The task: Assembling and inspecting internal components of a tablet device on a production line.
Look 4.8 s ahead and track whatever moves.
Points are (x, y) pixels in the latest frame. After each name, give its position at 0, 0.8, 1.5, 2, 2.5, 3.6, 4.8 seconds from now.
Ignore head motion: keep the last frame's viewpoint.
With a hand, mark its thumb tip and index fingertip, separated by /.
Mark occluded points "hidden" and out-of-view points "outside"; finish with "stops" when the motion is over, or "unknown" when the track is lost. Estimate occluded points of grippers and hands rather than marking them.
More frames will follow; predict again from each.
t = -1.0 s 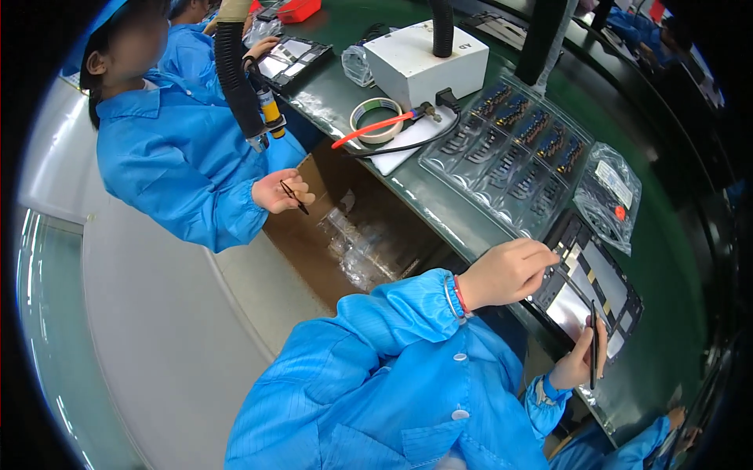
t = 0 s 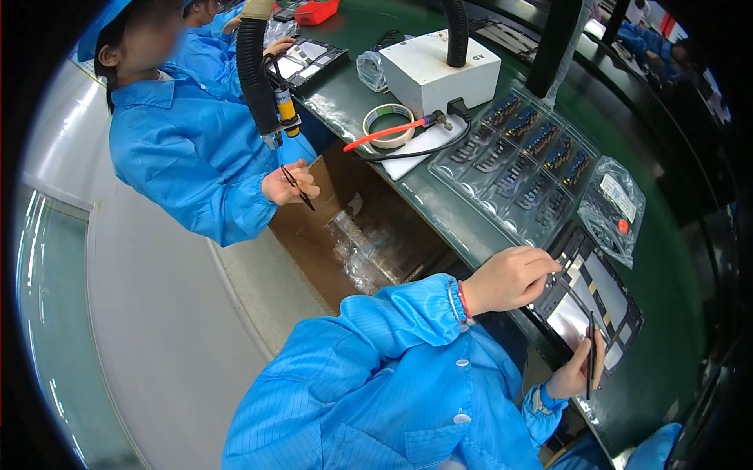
black tweezers: (591, 356) (375, 184) (642, 300) (632, 305) (633, 307) (655, 370) (592, 258)
left hand: (541, 277)/(552, 269) (298, 178)/(314, 159) (599, 280)/(611, 267) (593, 279)/(613, 273) (594, 278)/(607, 271) (518, 291)/(531, 260) (487, 210)/(502, 202)
right hand: (587, 341)/(596, 328) (351, 173)/(339, 164) (627, 288)/(627, 282) (620, 293)/(624, 284) (620, 295)/(623, 285) (651, 354)/(645, 349) (569, 252)/(561, 229)

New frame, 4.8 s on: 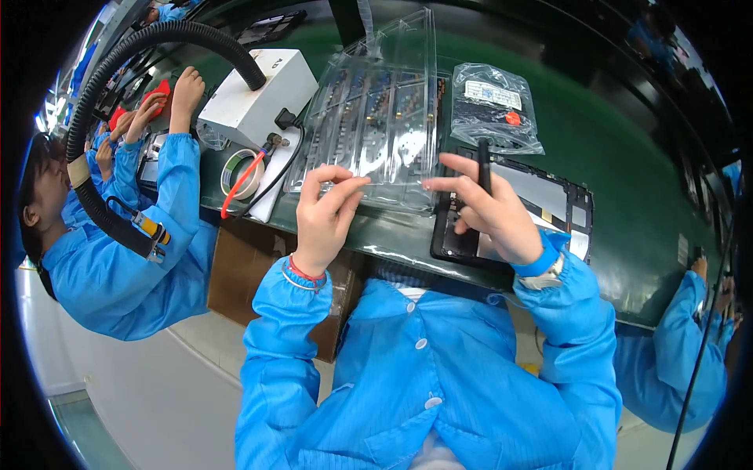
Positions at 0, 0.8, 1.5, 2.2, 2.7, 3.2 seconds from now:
black tweezers: (485, 170) (501, 280) (594, 306) (583, 322) (563, 338) (570, 333)
empty clear plastic tray: (371, 123) (371, 140) (281, 304) (315, 275) (339, 291) (339, 291)
left hand: (355, 193)/(362, 178) (305, 253)/(298, 203) (220, 360)/(224, 347) (310, 286)/(301, 291) (403, 127)/(405, 115) (425, 113)/(418, 107)
right hand: (450, 182)/(438, 163) (452, 281)/(445, 225) (581, 280)/(571, 265) (560, 288)/(553, 279) (531, 296)/(521, 287) (541, 293)/(536, 285)

